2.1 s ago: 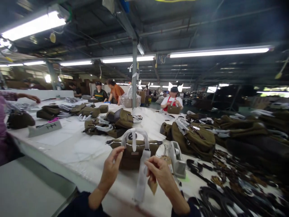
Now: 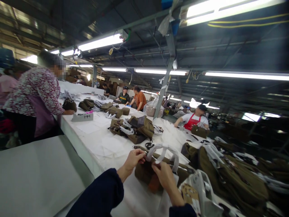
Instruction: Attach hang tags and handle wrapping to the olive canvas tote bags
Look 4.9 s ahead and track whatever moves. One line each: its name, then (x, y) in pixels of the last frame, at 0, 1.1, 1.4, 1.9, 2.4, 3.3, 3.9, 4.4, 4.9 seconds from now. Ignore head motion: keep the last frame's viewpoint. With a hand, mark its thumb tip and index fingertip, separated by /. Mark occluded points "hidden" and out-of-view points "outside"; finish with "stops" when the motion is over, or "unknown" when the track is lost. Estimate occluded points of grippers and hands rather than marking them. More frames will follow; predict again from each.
brown hang tag with white barcode label: hidden (143, 171) (143, 173) (147, 173) (147, 176) (146, 174) (145, 173) (145, 170) (145, 168)
left hand: (147, 153)/(146, 156) (143, 164)/(144, 163) (142, 163)/(145, 164) (146, 169)/(146, 171) (145, 166)/(147, 170) (145, 167)/(147, 168) (143, 163)/(147, 164) (140, 161)/(142, 163) (143, 156)/(142, 158)

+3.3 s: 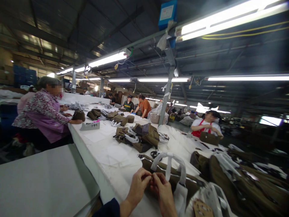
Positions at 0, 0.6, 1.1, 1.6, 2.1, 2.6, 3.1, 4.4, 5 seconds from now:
brown hang tag with white barcode label: (151, 186) (151, 184) (150, 181) (150, 179) (153, 180) stops
left hand: (150, 177)/(152, 179) (147, 173)/(152, 174) (145, 171)/(147, 173) (148, 166)/(147, 168) (150, 164)/(149, 168) (151, 165)/(150, 168) (151, 166)/(150, 168) (154, 164)/(153, 163) (154, 167)/(154, 165)
right hand: (154, 173)/(153, 176) (154, 172)/(150, 168) (150, 170)/(147, 171) (150, 167)/(150, 170) (153, 166)/(153, 168) (152, 167)/(151, 169) (152, 167)/(152, 170) (156, 165)/(155, 167) (156, 165)/(155, 167)

